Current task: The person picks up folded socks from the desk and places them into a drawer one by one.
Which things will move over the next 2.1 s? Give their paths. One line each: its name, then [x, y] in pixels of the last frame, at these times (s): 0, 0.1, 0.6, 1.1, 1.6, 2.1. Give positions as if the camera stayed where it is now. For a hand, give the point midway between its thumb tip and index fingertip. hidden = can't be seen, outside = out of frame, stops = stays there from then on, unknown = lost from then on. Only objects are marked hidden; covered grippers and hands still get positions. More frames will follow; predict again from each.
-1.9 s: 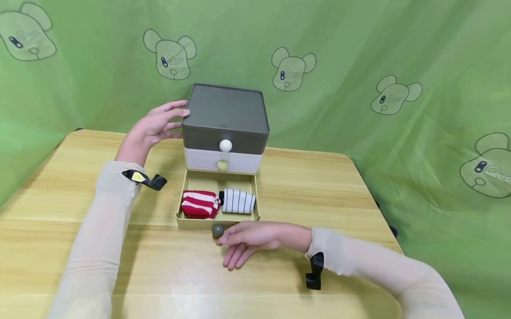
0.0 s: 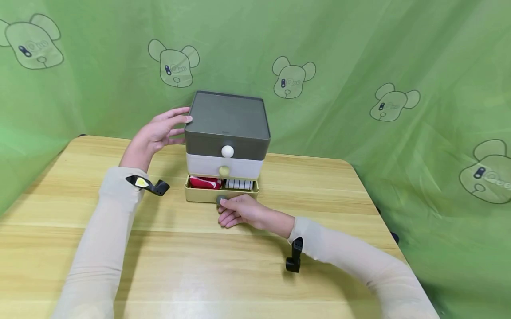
olive-yellow drawer with gray knob: [221, 193] [221, 193] [222, 187] [222, 183] stops
right hand: [232, 207] [232, 206] [234, 199] [233, 195] stops

